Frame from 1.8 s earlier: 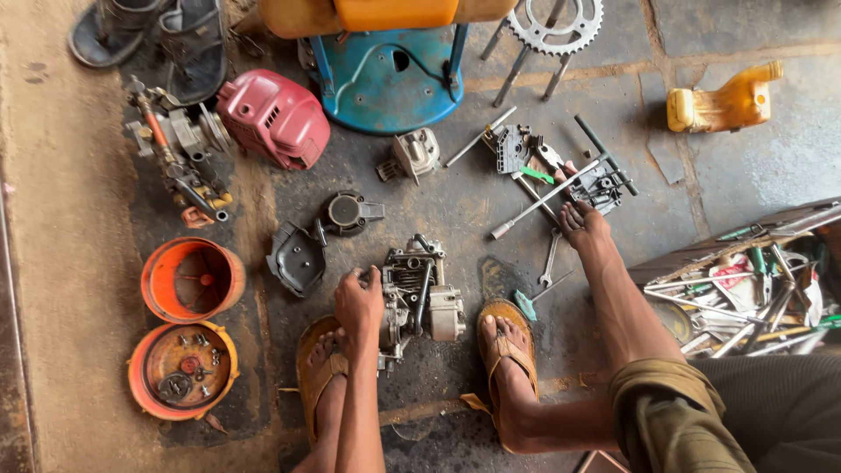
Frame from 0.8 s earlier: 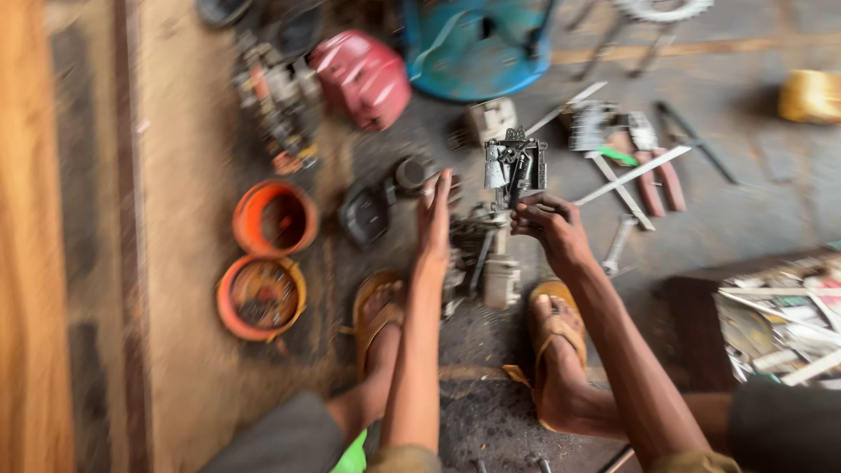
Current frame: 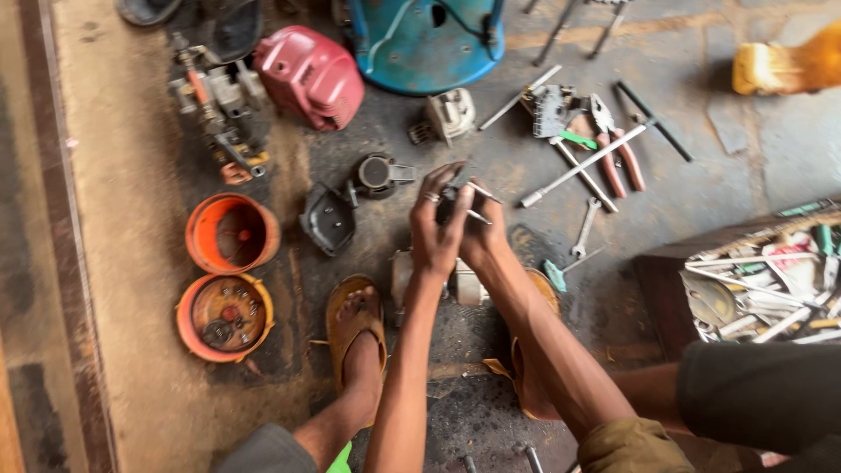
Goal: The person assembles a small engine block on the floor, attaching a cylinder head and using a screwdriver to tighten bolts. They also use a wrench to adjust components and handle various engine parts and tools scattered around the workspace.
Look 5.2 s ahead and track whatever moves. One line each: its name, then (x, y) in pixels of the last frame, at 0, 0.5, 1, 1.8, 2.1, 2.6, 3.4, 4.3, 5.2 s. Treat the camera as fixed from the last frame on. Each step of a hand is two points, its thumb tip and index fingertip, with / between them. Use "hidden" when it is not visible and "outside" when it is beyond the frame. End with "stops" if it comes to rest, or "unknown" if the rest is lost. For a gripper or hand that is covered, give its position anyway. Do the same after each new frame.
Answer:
dark metal cylinder head: (455, 200) (427, 192) (432, 193) (431, 187) (431, 183) (426, 194) (440, 244) (456, 243) (454, 243)
long T-handle socket wrench: (598, 158) (598, 158) (598, 158) (595, 165) (601, 153) (606, 140) (598, 158) stops
left hand: (460, 190)/(456, 168) (394, 176)/(401, 167) (403, 176)/(412, 171) (402, 169)/(411, 166) (402, 168)/(415, 163) (394, 177)/(403, 176) (420, 223)/(411, 219) (441, 236)/(430, 235) (439, 231)/(431, 235)
right hand: (475, 181)/(458, 182) (568, 166)/(565, 152) (625, 150)/(636, 156) (640, 116)/(645, 113) (645, 118)/(653, 116) (655, 89)/(667, 86) (474, 222)/(473, 227) (477, 238)/(483, 249) (478, 238)/(480, 249)

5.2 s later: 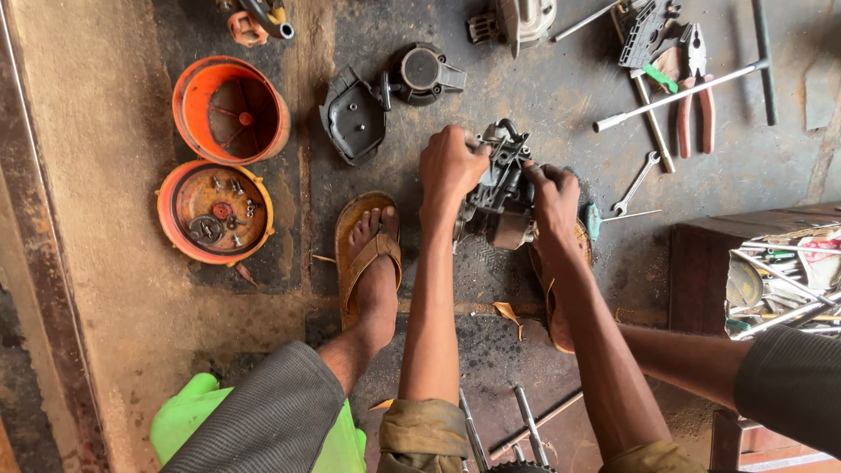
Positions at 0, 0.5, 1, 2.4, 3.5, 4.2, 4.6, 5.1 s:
handful of small bolts: hidden hidden hidden hidden (502, 183) (506, 235) (504, 252) (408, 224)
left hand: (487, 149)/(475, 152) (488, 142)/(477, 147) (487, 145)/(473, 147) (483, 140)/(475, 137) (468, 132)/(487, 139) (409, 191)/(514, 138) (424, 194)/(513, 158) (368, 194)/(390, 199)
right hand: (530, 165)/(525, 178) (525, 154)/(532, 162) (525, 151)/(535, 178) (518, 153)/(536, 157) (512, 178)/(490, 170) (506, 241)/(491, 235) (493, 261)/(479, 250) (503, 177)/(492, 171)

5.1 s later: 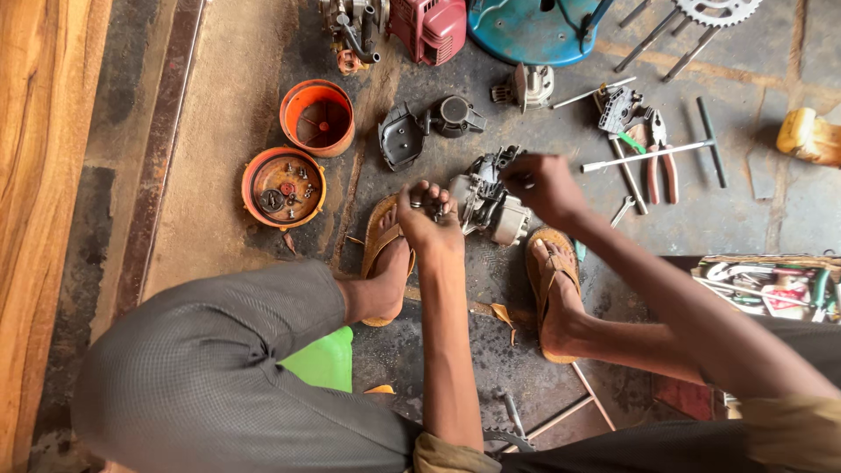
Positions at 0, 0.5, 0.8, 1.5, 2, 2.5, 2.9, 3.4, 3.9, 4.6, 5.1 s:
handful of small bolts: (435, 208) (439, 220) (438, 221) (443, 220) (449, 215) (463, 210) (488, 201) (451, 205) hidden hidden hidden
left hand: (407, 183)/(425, 184) (409, 197)/(426, 204) (411, 198)/(428, 204) (415, 199)/(435, 203) (421, 197)/(438, 199) (427, 187)/(457, 166) (444, 176)/(486, 149) (436, 198)/(436, 189) (480, 162)/(478, 154) (498, 169)/(501, 164) (494, 173)/(498, 168)
right hand: (508, 178)/(500, 173) (496, 197)/(492, 193) (495, 197)/(491, 196) (490, 199)/(495, 199) (487, 202)/(487, 196) (486, 192)/(473, 184) (491, 207)/(480, 197) (548, 178)/(542, 171) (544, 190)/(542, 182) (540, 199)/(535, 191) (547, 180)/(544, 168)

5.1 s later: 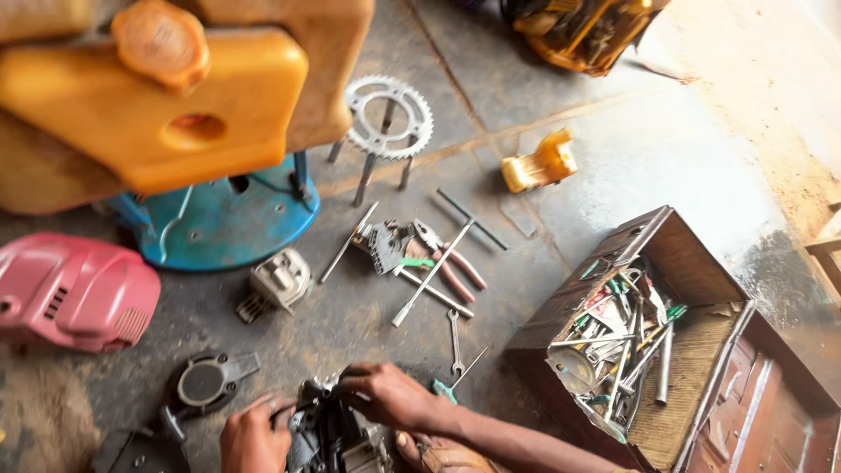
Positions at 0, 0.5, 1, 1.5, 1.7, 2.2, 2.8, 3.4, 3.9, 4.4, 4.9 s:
teal T-handle screwdriver: (447, 390) (447, 390) (447, 390) (447, 390) (447, 390) (447, 390) (447, 390) (447, 390) (447, 390) (453, 419) (455, 422)
left hand: (291, 408)/(291, 397) (293, 403)/(292, 398) (287, 409)/(291, 403) (294, 406)/(290, 399) (292, 408)/(291, 406) (282, 417)/(288, 407) (303, 428)/(303, 414) (287, 425)/(299, 408) (357, 433)/(343, 403) (344, 436)/(340, 418) (327, 453)/(344, 418)
right hand: (348, 402)/(335, 391) (351, 394)/(352, 387) (356, 395)/(348, 390) (343, 399)/(349, 388) (344, 398)/(349, 389) (336, 409)/(345, 398) (360, 414)/(363, 406) (356, 421)/(363, 410) (403, 372)/(404, 374) (451, 436)/(457, 407) (455, 434)/(458, 414)

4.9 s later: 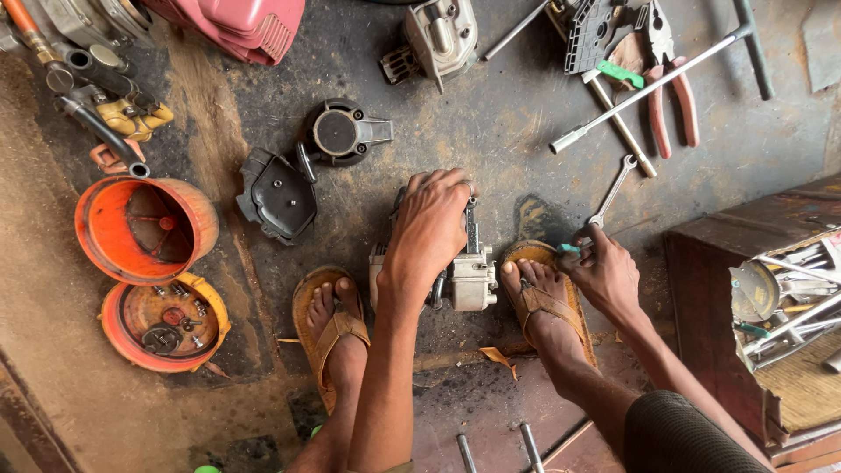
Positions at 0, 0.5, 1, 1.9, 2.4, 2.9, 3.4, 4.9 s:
teal T-handle screwdriver: (573, 248) (616, 217) (530, 170) (511, 157) (507, 165) (516, 181) (513, 182) (496, 194)
left hand: (441, 216)/(468, 192) (502, 202)/(502, 150) (505, 193)/(520, 186) (490, 200)/(500, 190) (483, 196)/(499, 194) (489, 203)/(498, 194) stops
right hand: (565, 257)/(577, 241) (615, 234)/(610, 209) (535, 160)/(526, 163) (517, 152)/(515, 149) (511, 160)/(503, 137) (512, 179)/(508, 154) (500, 199)/(501, 154) (522, 227)/(504, 165)

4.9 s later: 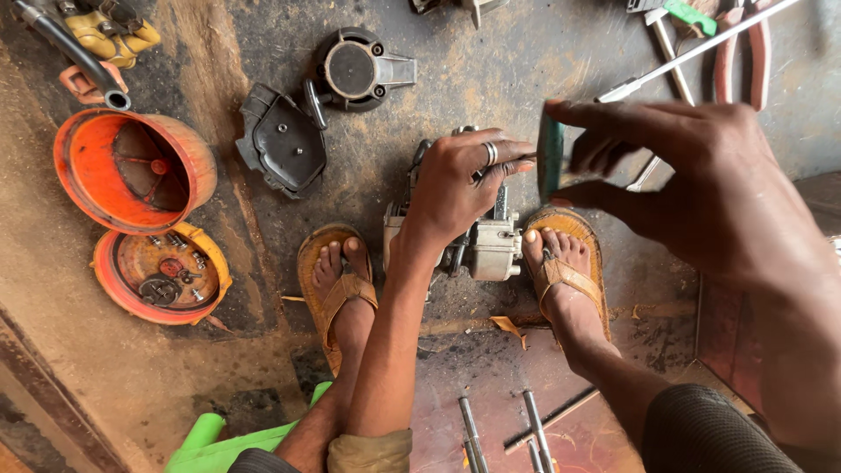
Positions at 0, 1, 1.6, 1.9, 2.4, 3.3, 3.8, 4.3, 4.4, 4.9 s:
teal T-handle screwdriver: (548, 154) (549, 148) (550, 157) (559, 150) (560, 171) (546, 144) (564, 153) (541, 148) (540, 152) (548, 145)
left hand: (524, 164)/(530, 149) (508, 162)/(528, 153) (516, 165)/(525, 158) (522, 163)/(529, 159) (524, 157)/(518, 161) (522, 153)/(522, 147) (542, 158)/(530, 139) (508, 159)/(537, 160) (518, 162)/(535, 152) (524, 152)/(524, 155)
right hand: (571, 195)/(562, 117) (563, 162)/(583, 176) (564, 170)/(577, 162) (566, 174)/(570, 171) (581, 149)/(603, 185) (562, 168)/(579, 162) (569, 161)/(612, 176) (577, 190)/(538, 137) (558, 176)/(567, 144) (592, 155)/(551, 125)

